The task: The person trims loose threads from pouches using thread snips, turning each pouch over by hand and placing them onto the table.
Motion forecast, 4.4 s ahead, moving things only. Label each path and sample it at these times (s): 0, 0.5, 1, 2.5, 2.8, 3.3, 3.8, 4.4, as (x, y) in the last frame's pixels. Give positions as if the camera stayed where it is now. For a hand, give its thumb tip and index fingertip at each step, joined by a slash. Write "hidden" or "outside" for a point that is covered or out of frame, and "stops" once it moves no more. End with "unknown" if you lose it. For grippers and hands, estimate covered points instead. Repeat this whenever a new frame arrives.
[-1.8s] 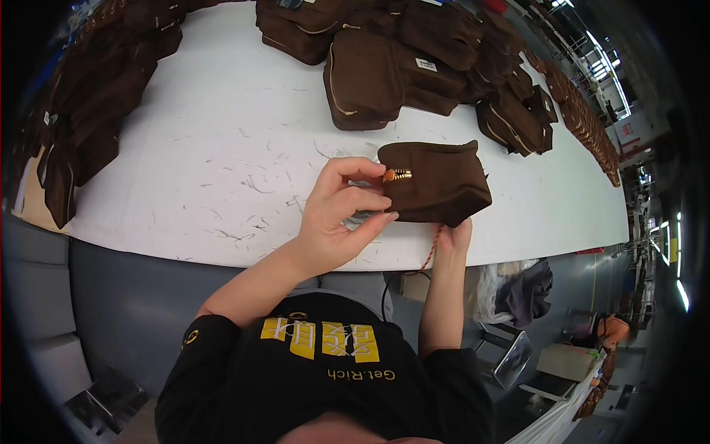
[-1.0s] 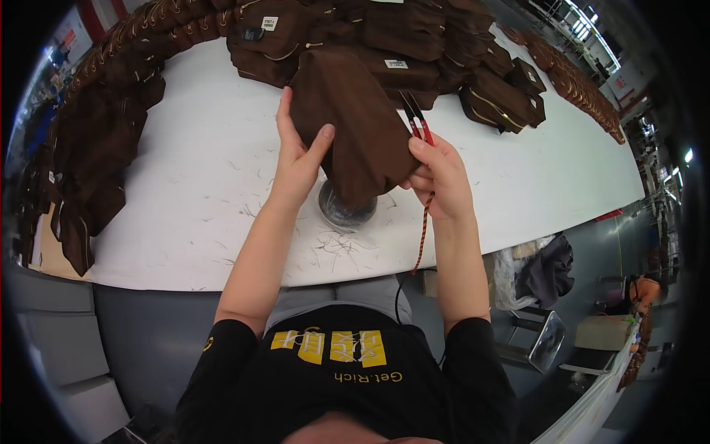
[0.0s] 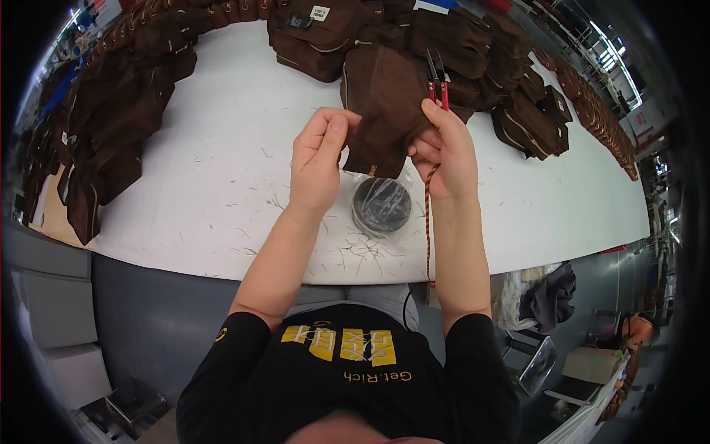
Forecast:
brown zippered pouch: (385, 114) (362, 117) (359, 142) (352, 173) stops
red thread snips with cord: (438, 84) (424, 99) (430, 159) (406, 184) (402, 197) (398, 190) (399, 195) (405, 189)
left hand: (346, 118)/(358, 120) (338, 115)/(336, 132) (310, 150)/(304, 149) (340, 161)/(331, 166) (340, 162)/(332, 166) (341, 164)/(333, 169) (344, 164)/(335, 170) (345, 167)/(338, 172)
right hand: (427, 99)/(430, 110) (407, 120)/(400, 125) (410, 163)/(409, 159) (394, 196)/(412, 171) (390, 208)/(406, 184) (390, 204)/(400, 186) (390, 207)/(403, 187) (396, 204)/(407, 185)

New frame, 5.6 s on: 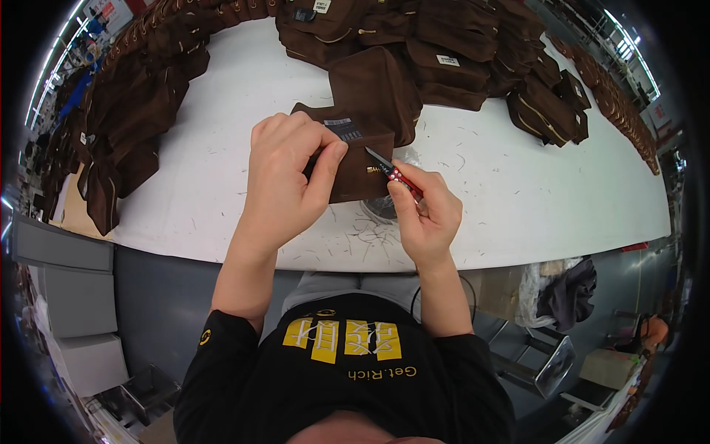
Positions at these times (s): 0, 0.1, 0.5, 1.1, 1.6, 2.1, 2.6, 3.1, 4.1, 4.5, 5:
brown zippered pouch: (346, 154) (347, 154) (346, 154) (345, 153) (346, 154) (348, 151) (355, 160) (345, 154) (365, 84) (399, 59) (407, 60)
red thread snips with cord: (394, 174) (394, 174) (402, 171) (392, 174) (398, 164) (378, 205) (355, 233) (365, 259) (412, 127) (438, 103) (482, 101)
right hand: (386, 186)/(396, 165) (386, 185)/(396, 165) (390, 178)/(402, 161) (383, 182)/(395, 164) (389, 176)/(402, 157) (374, 216)/(382, 188) (372, 245)/(360, 212) (380, 262)/(370, 254) (411, 128)/(408, 110) (431, 104)/(426, 95) (475, 104)/(464, 97)

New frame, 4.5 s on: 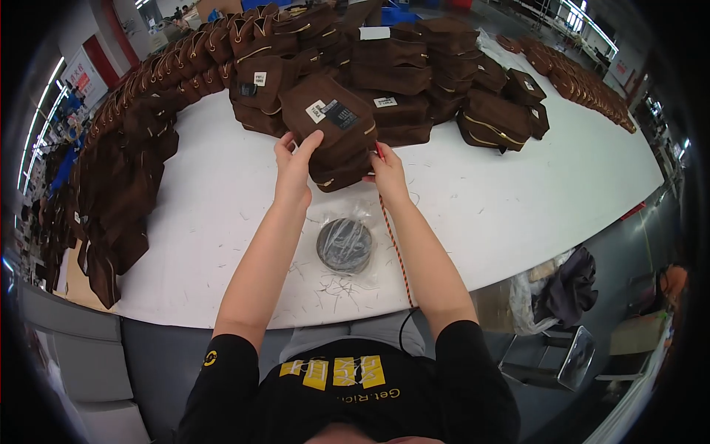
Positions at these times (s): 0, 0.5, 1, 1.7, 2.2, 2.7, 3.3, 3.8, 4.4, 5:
brown zippered pouch: (328, 120) (340, 116) (355, 97) (386, 80) (398, 79) stops
red thread snips with cord: (378, 149) (418, 135) (412, 137) (425, 133) (420, 138) (412, 142) (400, 146) (392, 150) (375, 160) (368, 159)
brown zippered pouch: hidden hidden hidden hidden hidden hidden (187, 185) (266, 177) stops
brown zippered pouch: (101, 273) (101, 273) (101, 273) (101, 273) (101, 273) (101, 273) (101, 273) (117, 275) (190, 255) (219, 233)
brown zippered pouch: hidden hidden hidden hidden hidden hidden hidden (150, 178) (150, 178) (175, 168)
left hand: (316, 133)/(289, 134) (328, 116)/(318, 132) (371, 95)/(346, 131) (410, 74)/(368, 109) (423, 106)/(387, 104) (95, 199)/(80, 216) (152, 193)/(146, 190) (136, 273)/(125, 255) (186, 223)/(177, 212) (191, 181)/(192, 178)
right hand: (370, 153)/(365, 144) (411, 141)/(401, 136) (403, 140)/(403, 126) (416, 137)/(418, 125) (411, 143)/(414, 133) (403, 146)/(402, 139) (391, 150)/(391, 140) (386, 155)/(383, 146) (373, 166)/(368, 160) (368, 165)/(364, 160)

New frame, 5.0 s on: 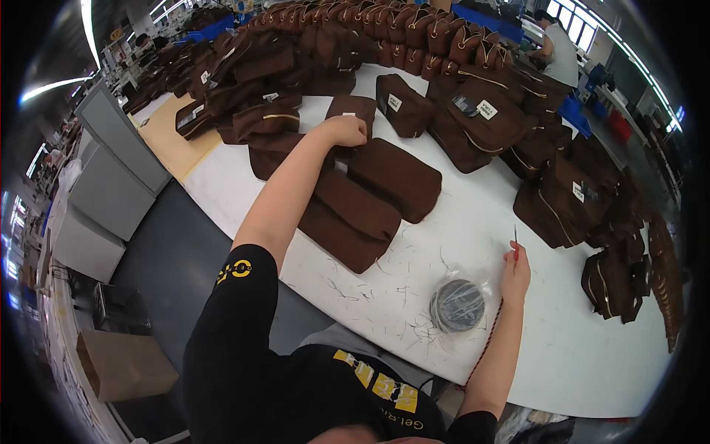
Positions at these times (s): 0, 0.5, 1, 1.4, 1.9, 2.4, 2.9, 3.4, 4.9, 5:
red thread snips with cord: (516, 248) (518, 247) (488, 242) (574, 270) (523, 291) (506, 325) (500, 327) (483, 351) stops
brown zippered pouch: (351, 117) (371, 140) stops
brown zippered pouch: (404, 105) (405, 106) (416, 76) (465, 288) (462, 283) (472, 291) (467, 296) (469, 295) (473, 296) (475, 297)
left hand: (362, 142)/(361, 138) (409, 108)/(417, 101) (393, 48)/(398, 37) (512, 269)/(519, 265) (439, 278)/(450, 255) (439, 318)/(445, 320) (441, 331)/(442, 328) (442, 330)/(442, 328) (467, 332)/(473, 331) (468, 332)/(472, 330)
right hand: (513, 252)/(511, 244) (515, 253)/(514, 245) (484, 251)/(479, 235) (562, 271)/(557, 256) (516, 295)/(511, 288) (502, 319)/(506, 313) (493, 329)/(500, 320) (476, 357)/(489, 350) stops

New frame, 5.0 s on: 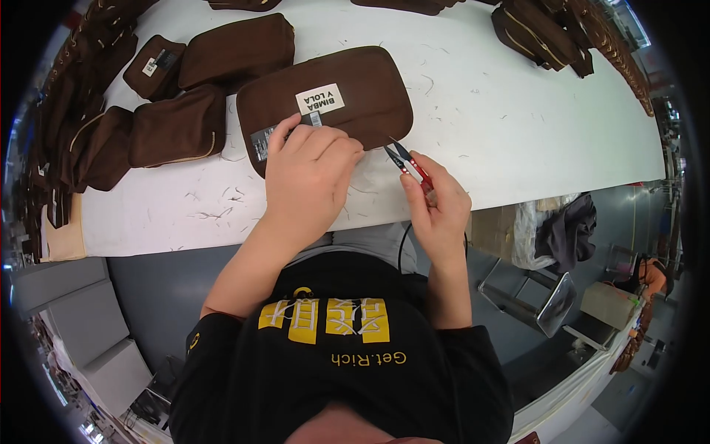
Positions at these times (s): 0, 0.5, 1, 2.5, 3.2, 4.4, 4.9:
red thread snips with cord: (408, 163) (402, 165) (419, 157) (411, 110) (405, 122) (393, 143) (394, 144)
left hand: (352, 155)/(354, 150) (344, 169)/(346, 167) (336, 156)/(348, 146) (361, 109)/(353, 114) (359, 119)/(352, 123) (353, 114)/(350, 118) (344, 121)/(340, 123)
right hand: (404, 177)/(415, 158) (400, 178)/(411, 159) (411, 175)/(418, 155) (395, 125)/(392, 133) (413, 139)/(404, 127) (393, 151)/(401, 143) (396, 152)/(401, 142)

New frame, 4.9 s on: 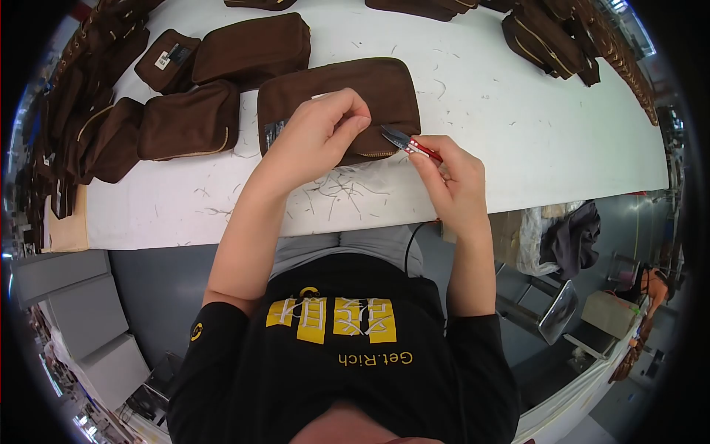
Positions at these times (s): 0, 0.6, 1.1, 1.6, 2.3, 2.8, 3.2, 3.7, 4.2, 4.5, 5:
red thread snips with cord: (410, 145) (407, 143) (388, 151) (379, 148) (381, 148) (380, 145) (380, 146) (369, 150) (370, 149) (370, 148) (374, 153)
left hand: (362, 121)/(358, 123) (317, 92)/(322, 82) (346, 127)/(342, 128) (342, 122)/(338, 128) (345, 124)/(341, 130) (345, 123)/(341, 130) (336, 127)/(339, 124) (334, 125)/(319, 109) (332, 125)/(315, 106) (334, 124)/(317, 105) (293, 158)/(298, 133)
right hand: (412, 154)/(417, 144) (407, 153)/(415, 141) (389, 163)/(398, 147) (384, 161)/(391, 143) (384, 157)/(390, 141) (385, 157)/(389, 143) (384, 153)/(389, 143) (374, 158)/(377, 144) (375, 158)/(379, 144) (375, 156)/(377, 143) (377, 166)/(382, 144)

